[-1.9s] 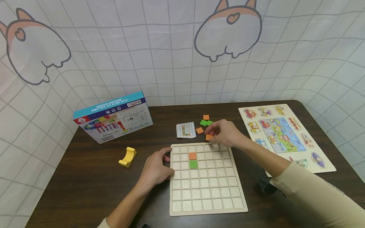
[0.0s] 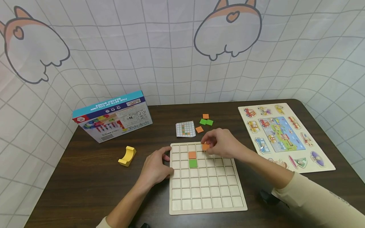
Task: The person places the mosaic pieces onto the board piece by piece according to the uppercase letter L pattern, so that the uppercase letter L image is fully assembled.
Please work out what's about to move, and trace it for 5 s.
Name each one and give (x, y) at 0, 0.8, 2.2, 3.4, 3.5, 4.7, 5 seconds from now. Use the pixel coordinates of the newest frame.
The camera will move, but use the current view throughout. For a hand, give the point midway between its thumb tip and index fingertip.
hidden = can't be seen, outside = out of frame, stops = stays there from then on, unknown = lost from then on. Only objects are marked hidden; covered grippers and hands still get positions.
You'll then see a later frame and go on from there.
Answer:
orange square mosaic tile: (205, 147) (203, 154) (196, 169) (194, 172) stops
right hand: (204, 147) (201, 154) (194, 168) (194, 171) (194, 170) (192, 169) (193, 167)

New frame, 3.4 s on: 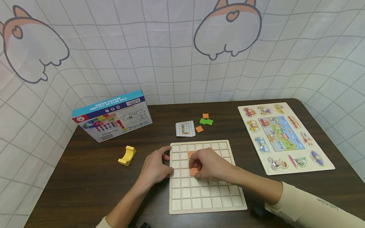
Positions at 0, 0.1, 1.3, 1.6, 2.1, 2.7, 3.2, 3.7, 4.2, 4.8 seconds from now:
right hand: (194, 170) (194, 170) (192, 169) (193, 166) (194, 156) (197, 138) (200, 128) (205, 120) (208, 118) (208, 119)

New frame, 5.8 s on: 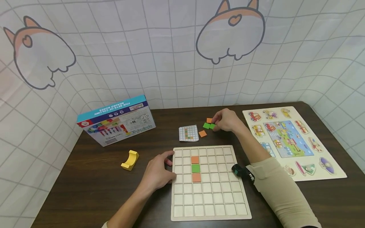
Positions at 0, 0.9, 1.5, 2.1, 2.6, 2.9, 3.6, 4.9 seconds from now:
green square mosaic tile: (212, 127) (213, 126) (214, 126) (214, 126) (216, 129) (218, 131) (219, 135) (212, 152)
right hand: (212, 126) (212, 125) (212, 126) (213, 126) (214, 129) (216, 132) (216, 135) (209, 152)

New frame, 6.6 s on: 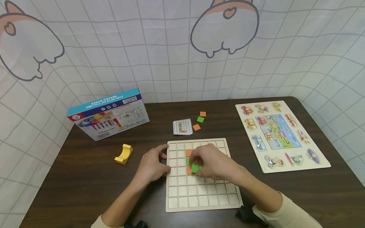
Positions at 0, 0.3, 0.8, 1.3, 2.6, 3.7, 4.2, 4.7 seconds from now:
green square mosaic tile: (196, 168) (194, 172) (193, 177) (192, 179) stops
right hand: (193, 168) (193, 172) (192, 175) (191, 178) (192, 177) (193, 168) (196, 162) (199, 152)

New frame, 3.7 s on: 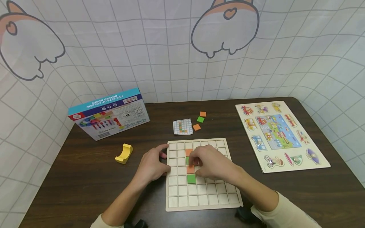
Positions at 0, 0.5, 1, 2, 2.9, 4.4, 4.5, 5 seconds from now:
right hand: (194, 168) (196, 161) (199, 151) (200, 132) (197, 128) stops

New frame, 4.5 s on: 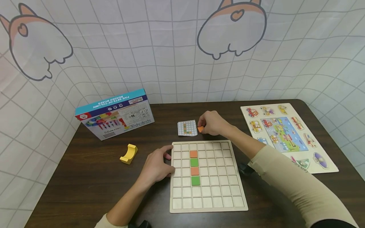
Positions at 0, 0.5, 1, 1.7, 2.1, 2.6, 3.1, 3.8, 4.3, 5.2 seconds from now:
orange square mosaic tile: (201, 129) (201, 129) (201, 128) (203, 130) (204, 131) (204, 135) (203, 141) (203, 149) (203, 156) (201, 169)
right hand: (200, 130) (199, 130) (200, 129) (201, 130) (202, 131) (202, 136) (201, 142) (201, 149) (201, 155) (199, 168)

